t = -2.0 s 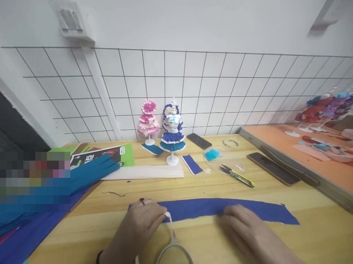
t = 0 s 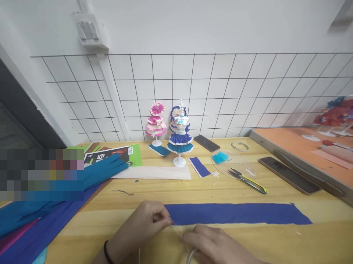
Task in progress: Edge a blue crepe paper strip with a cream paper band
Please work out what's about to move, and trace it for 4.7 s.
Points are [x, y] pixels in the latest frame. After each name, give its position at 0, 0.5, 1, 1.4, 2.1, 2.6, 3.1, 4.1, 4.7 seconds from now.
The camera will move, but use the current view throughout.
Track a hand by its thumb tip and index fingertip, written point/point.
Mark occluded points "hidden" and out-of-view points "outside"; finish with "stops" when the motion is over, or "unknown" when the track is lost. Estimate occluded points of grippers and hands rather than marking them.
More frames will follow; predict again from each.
roll of white tape: [196, 257] [220, 245] [222, 238] [189, 244] [211, 228] [204, 231] [202, 231] [201, 232] [205, 234]
left hand: [170, 220]/[170, 226] [166, 222]/[163, 230] [144, 217]/[136, 229] [133, 220]/[125, 227] [124, 233]/[121, 242] [123, 234]/[117, 242] [123, 234]/[116, 241] [119, 230]/[119, 217] [150, 221]/[145, 225]
right hand: [195, 255]/[180, 247] [197, 251]/[199, 243] [188, 230]/[194, 233] [178, 224]/[182, 229] [184, 223]/[191, 229] [183, 228]/[189, 237] [184, 229]/[193, 237] [189, 228]/[192, 236] [192, 228]/[192, 237]

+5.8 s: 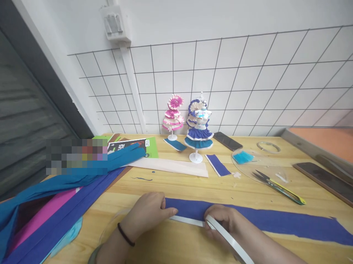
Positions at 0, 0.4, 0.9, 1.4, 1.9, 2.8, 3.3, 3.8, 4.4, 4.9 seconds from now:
roll of white tape: [228, 239] [225, 236] [223, 240] [218, 237] [215, 242] [249, 253] [249, 223] [248, 211] [248, 210] [264, 224]
left hand: [175, 209]/[164, 212] [176, 211]/[163, 212] [175, 211]/[164, 210] [174, 212]/[166, 212] [193, 218]/[194, 226] [199, 219]/[194, 220] [198, 216]/[194, 220] [199, 216]/[194, 221] [204, 216]/[202, 228] [203, 220]/[206, 225]
right hand: [209, 232]/[213, 241] [209, 226]/[208, 232] [208, 228]/[207, 236] [207, 222]/[210, 233] [209, 225]/[208, 229] [243, 235]/[239, 232] [270, 240]/[255, 242] [249, 222]/[267, 227] [248, 213]/[260, 223] [264, 219]/[278, 232]

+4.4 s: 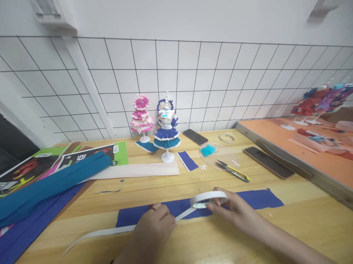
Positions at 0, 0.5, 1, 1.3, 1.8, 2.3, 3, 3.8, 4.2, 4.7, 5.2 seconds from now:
roll of white tape: [208, 200] [221, 209] [230, 222] [227, 211] [223, 202] [221, 201] [224, 202] [227, 205] [230, 207] [231, 204] [231, 202]
left hand: [172, 217]/[171, 230] [172, 222]/[175, 226] [172, 222]/[175, 228] [172, 222]/[175, 222] [172, 218]/[173, 223] [173, 218]/[175, 226] [176, 223]/[179, 218] [188, 210]/[180, 210] [194, 210]/[180, 207] [200, 207]/[189, 204] [212, 212]/[209, 211]
right hand: [208, 204]/[217, 210] [221, 205]/[231, 213] [222, 206]/[233, 213] [225, 210]/[227, 210] [225, 205]/[225, 213] [229, 205]/[230, 213] [234, 208]/[235, 217] [241, 208]/[236, 215] [246, 208]/[241, 215] [246, 205]/[253, 214] [244, 201]/[255, 212]

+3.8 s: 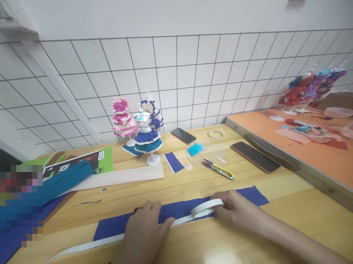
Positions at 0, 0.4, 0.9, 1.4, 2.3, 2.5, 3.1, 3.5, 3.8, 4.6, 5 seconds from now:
roll of white tape: [207, 208] [210, 211] [211, 207] [211, 205] [218, 205] [218, 205] [227, 203] [239, 201] [247, 204] [247, 206] [244, 205]
left hand: [167, 217]/[161, 218] [175, 216]/[161, 214] [181, 213]/[171, 210] [192, 217]/[190, 216] [196, 216]/[189, 213] [196, 213]/[190, 212] [202, 211]/[190, 211] [203, 212]/[191, 209] [205, 221]/[192, 213] [211, 213]/[214, 218] [215, 210]/[211, 212]
right hand: [221, 210]/[215, 218] [226, 210]/[220, 218] [225, 207]/[231, 217] [223, 204]/[233, 214] [227, 198]/[236, 210] [230, 199]/[237, 211] [235, 196]/[244, 206] [238, 198]/[247, 203] [248, 200]/[263, 209] [240, 204]/[251, 210] [236, 200]/[247, 207]

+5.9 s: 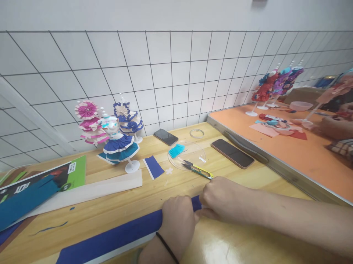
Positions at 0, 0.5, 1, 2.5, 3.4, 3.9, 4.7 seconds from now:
roll of white tape: [212, 209] [215, 210] [223, 206] hidden [234, 195] [236, 192] [238, 191]
left hand: [199, 211]/[189, 210] [202, 209]/[188, 208] [204, 210]/[189, 208] [213, 222]/[216, 214] [229, 230]/[223, 203] [239, 240]/[227, 200] [244, 236]/[230, 201]
right hand: [201, 211]/[214, 210] [208, 199]/[211, 200] [217, 200]/[219, 209] [223, 203]/[222, 209] [242, 190]/[235, 192] [247, 185]/[238, 186] [251, 184]/[243, 186]

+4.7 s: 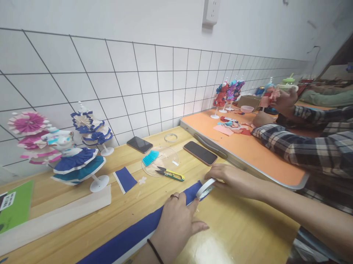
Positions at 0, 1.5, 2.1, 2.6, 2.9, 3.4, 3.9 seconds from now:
roll of white tape: [206, 188] [213, 183] [213, 183] [214, 181] [221, 178] stops
left hand: [209, 231]/[198, 200] [223, 222]/[205, 194] [228, 223]/[206, 193] [209, 228]/[198, 213] outside/[172, 242] outside outside
right hand: [211, 182]/[206, 184] [216, 179]/[212, 182] [215, 180]/[210, 181] [217, 179]/[208, 177] [219, 204]/[196, 196] [185, 252]/[173, 228] outside

